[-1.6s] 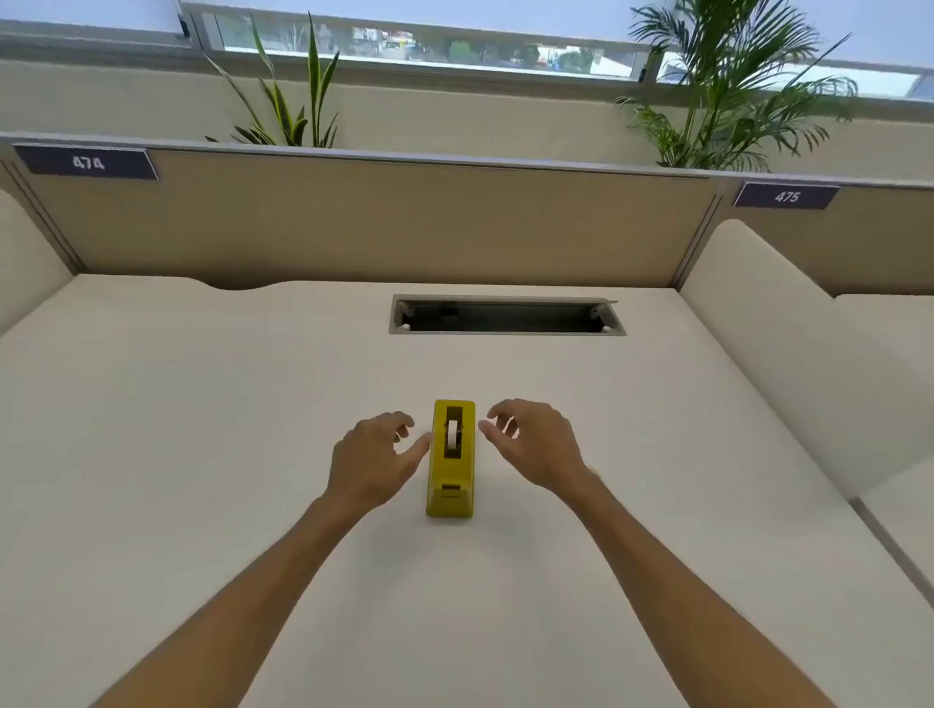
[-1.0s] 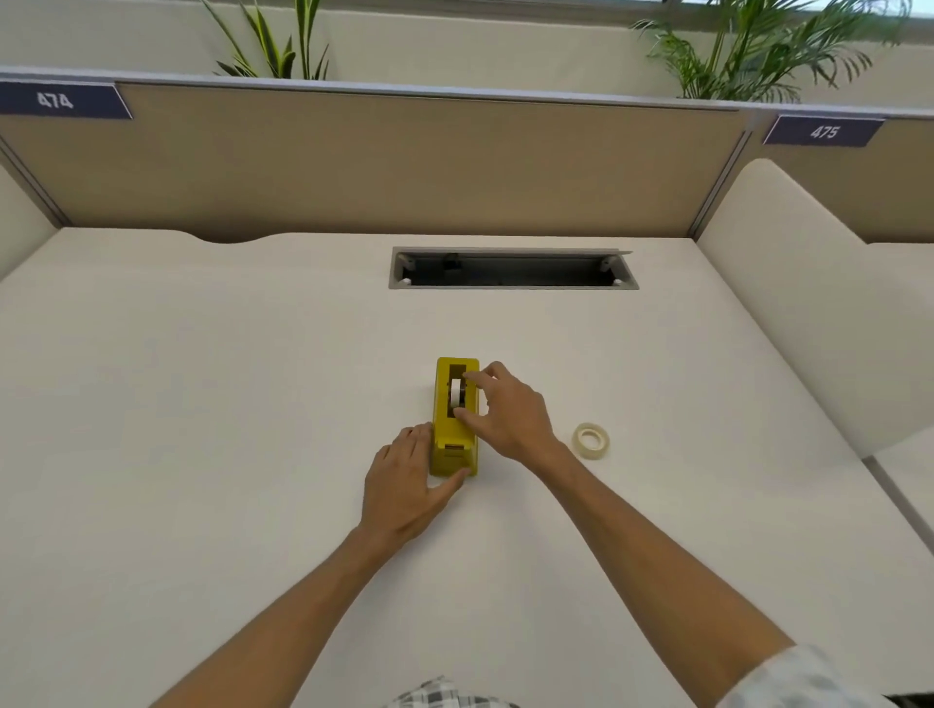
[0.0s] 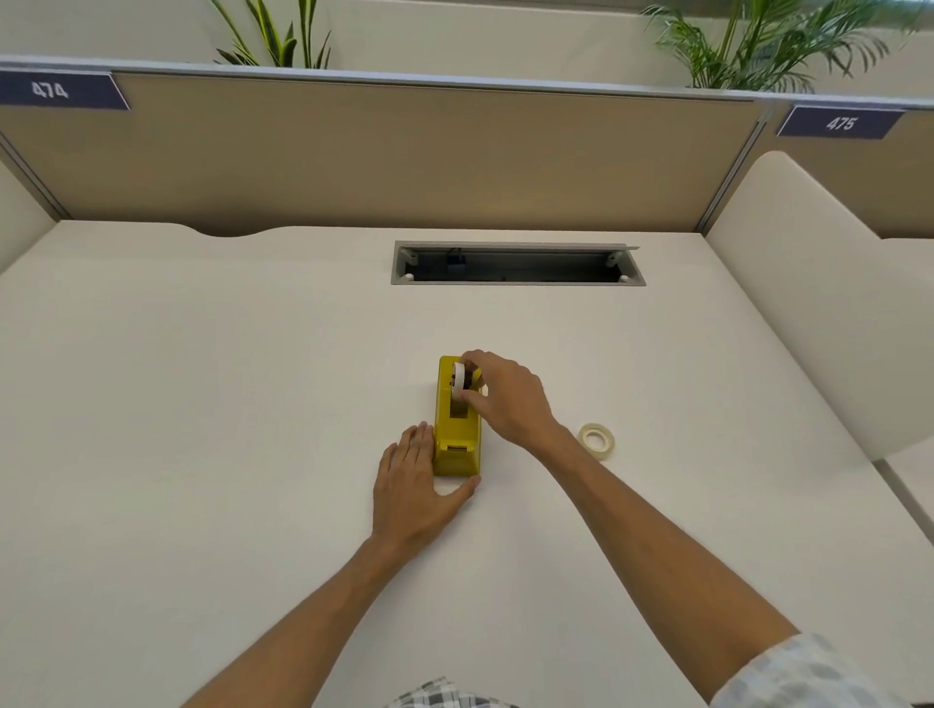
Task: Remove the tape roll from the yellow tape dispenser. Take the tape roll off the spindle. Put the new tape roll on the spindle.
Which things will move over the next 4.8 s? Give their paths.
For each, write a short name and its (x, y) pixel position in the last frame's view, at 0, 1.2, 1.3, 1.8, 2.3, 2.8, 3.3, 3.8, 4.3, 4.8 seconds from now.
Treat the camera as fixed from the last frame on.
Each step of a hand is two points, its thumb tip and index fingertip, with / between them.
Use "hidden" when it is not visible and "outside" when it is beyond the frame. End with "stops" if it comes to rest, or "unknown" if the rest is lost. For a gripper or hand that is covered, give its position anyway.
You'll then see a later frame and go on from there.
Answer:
white tape roll: (458, 380) (487, 420) (498, 420) (548, 433) (540, 432) (543, 431) (532, 435) stops
black spindle: (464, 381) (499, 428) (510, 427) (561, 430) (561, 428) (594, 424) (589, 429) (552, 439) (521, 440) (508, 436)
left hand: (474, 472)/(428, 423) (485, 425)/(493, 407) (499, 423)/(509, 411) (538, 419)/(558, 427) (535, 424)/(540, 416) (551, 442)/(539, 413) (564, 453)/(549, 402) (550, 450)/(551, 425) (516, 455)/(516, 425) (509, 447)/(511, 418)
right hand: (456, 390)/(462, 359) (494, 444)/(498, 416) (507, 443)/(510, 417) (555, 446)/(557, 423) (569, 429)/(567, 410) (594, 430)/(593, 408) (596, 434)/(599, 410) (564, 438)/(561, 429) (574, 442)/(578, 425) (583, 446)/(589, 421)

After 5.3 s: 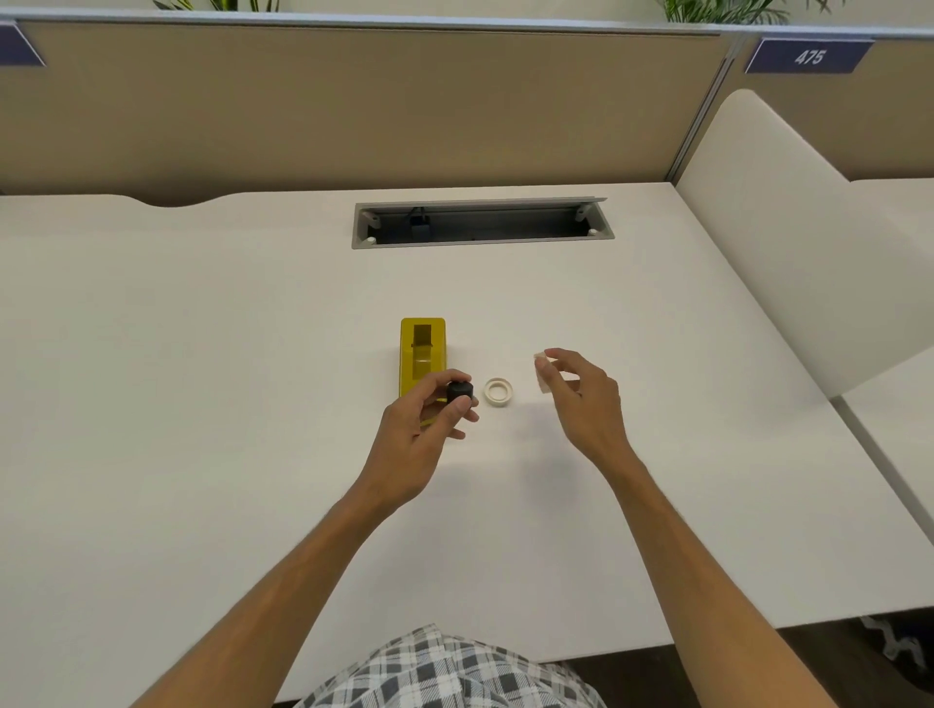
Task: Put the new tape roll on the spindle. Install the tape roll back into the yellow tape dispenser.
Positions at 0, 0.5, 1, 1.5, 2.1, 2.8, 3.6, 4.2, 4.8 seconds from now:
black spindle: (458, 391) (445, 385) (444, 388) (456, 390) (452, 389) (452, 387) (439, 366) (417, 342) (412, 342)
cream tape roll: (546, 374) (511, 379) (491, 388) (464, 392) (459, 391) (460, 393) (448, 370) (418, 338) (410, 338)
left hand: (464, 396)/(469, 378) (452, 391)/(460, 367) (438, 392)/(454, 364) (456, 405)/(453, 375) (452, 404)/(449, 373) (473, 415)/(463, 360) (456, 415)/(413, 353) (427, 422)/(419, 395) (415, 429)/(409, 398)
right hand: (543, 355)/(540, 354) (523, 366)/(510, 351) (497, 380)/(490, 354) (471, 392)/(471, 369) (446, 401)/(473, 371) (454, 389)/(467, 387) (440, 366)/(450, 368) (417, 344)/(428, 355) (413, 342)/(426, 362)

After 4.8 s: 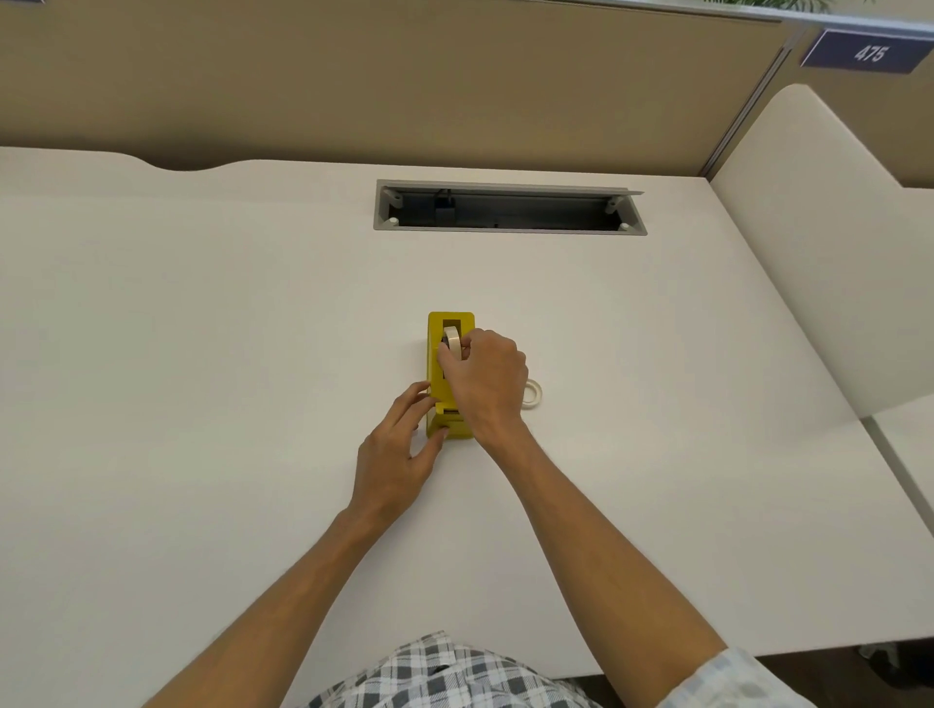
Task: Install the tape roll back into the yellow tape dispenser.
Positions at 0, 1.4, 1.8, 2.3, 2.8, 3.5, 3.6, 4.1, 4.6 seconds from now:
left hand: (444, 430)/(438, 397) (438, 432)/(430, 400) (439, 432)/(431, 400) (438, 433)/(430, 400) (423, 432)/(429, 396) (454, 357)/(443, 317) (455, 357)/(448, 321) (455, 346)/(445, 317) (457, 355)/(449, 322)
right hand: (446, 339)/(458, 360) (445, 339)/(461, 339) (442, 342)/(457, 351) (442, 355)/(450, 333) (448, 362)/(453, 337) (460, 367)/(454, 351) (462, 369)/(456, 346) stops

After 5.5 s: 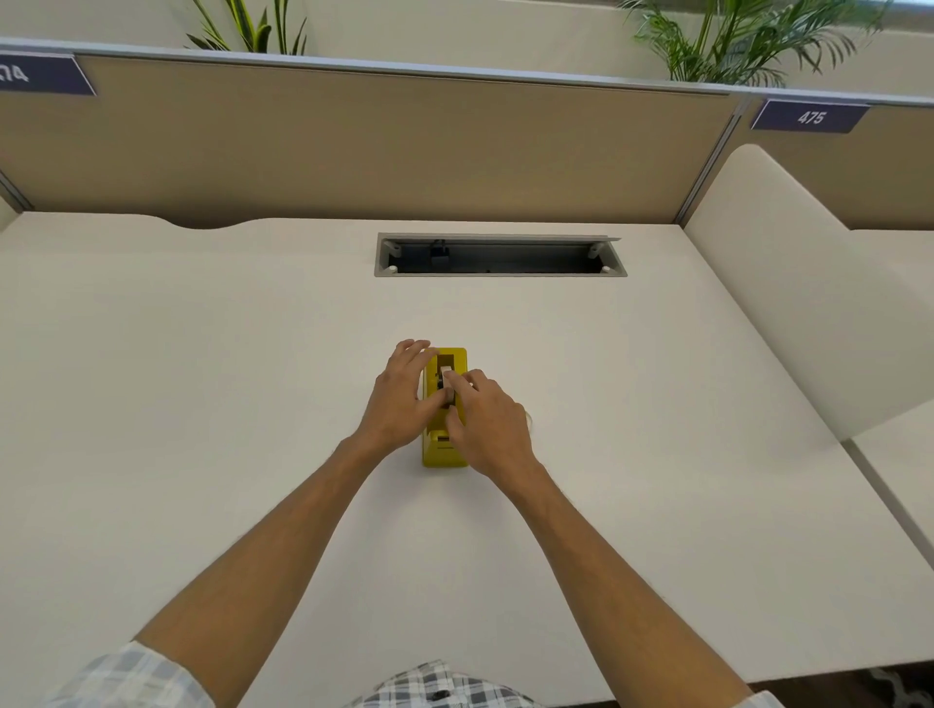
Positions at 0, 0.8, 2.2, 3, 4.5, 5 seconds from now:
left hand: (447, 382)/(439, 353) (447, 395)/(452, 372) (437, 379)/(436, 337) (444, 386)/(436, 338) (444, 397)/(444, 361) (443, 394)/(446, 368)

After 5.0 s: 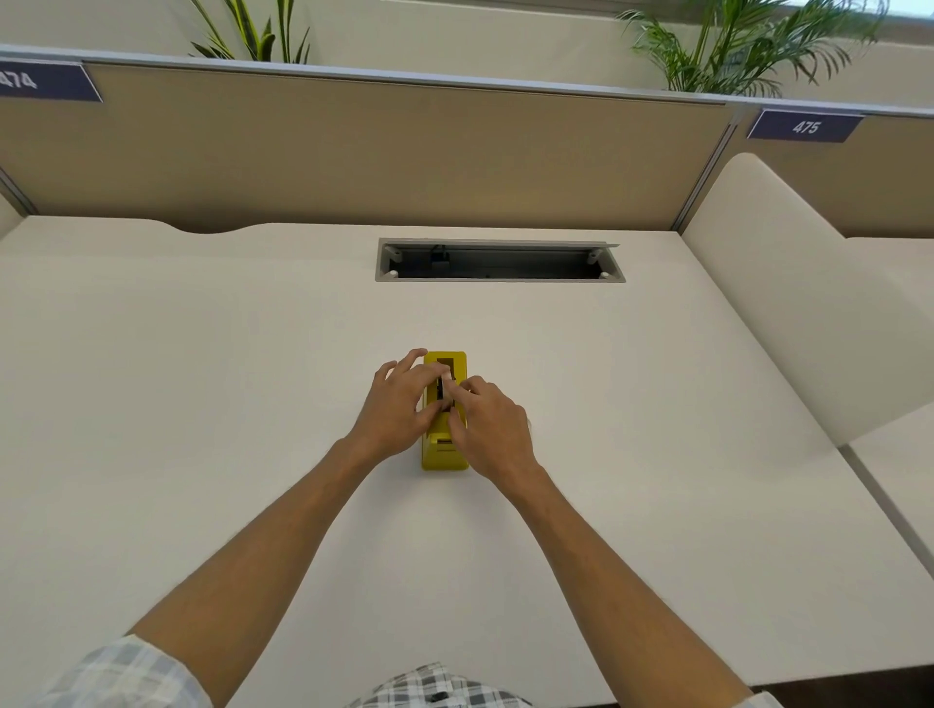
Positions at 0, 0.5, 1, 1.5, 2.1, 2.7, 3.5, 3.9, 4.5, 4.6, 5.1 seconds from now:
right hand: (453, 400)/(446, 371) (454, 403)/(446, 379) (452, 409)/(446, 381) (452, 396)/(449, 387) (451, 380)/(446, 377) (456, 386)/(454, 392) (451, 383)/(448, 378) (451, 384)/(447, 385) (450, 382)/(447, 384) (449, 383)/(446, 383) (453, 389)/(451, 394)

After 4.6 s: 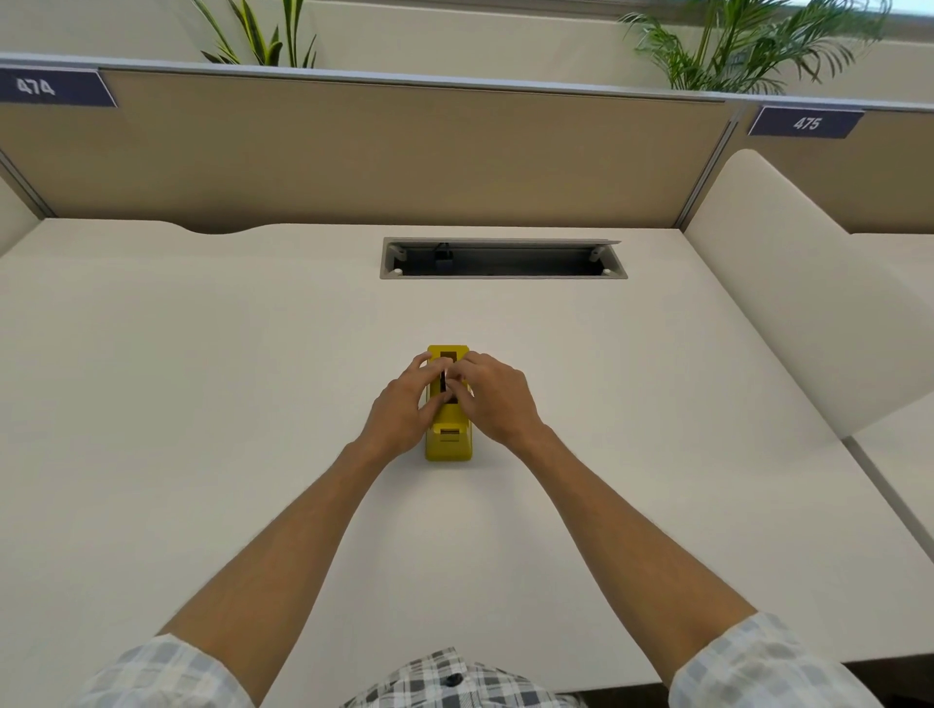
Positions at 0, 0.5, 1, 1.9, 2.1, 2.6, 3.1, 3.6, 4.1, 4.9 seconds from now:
right hand: (452, 374)/(449, 375) (456, 381)/(454, 385) (456, 375)/(454, 379) (456, 383)/(455, 387) (454, 390)/(454, 393) (456, 400)/(457, 407) (462, 427)/(461, 434) (458, 443)/(458, 445) stops

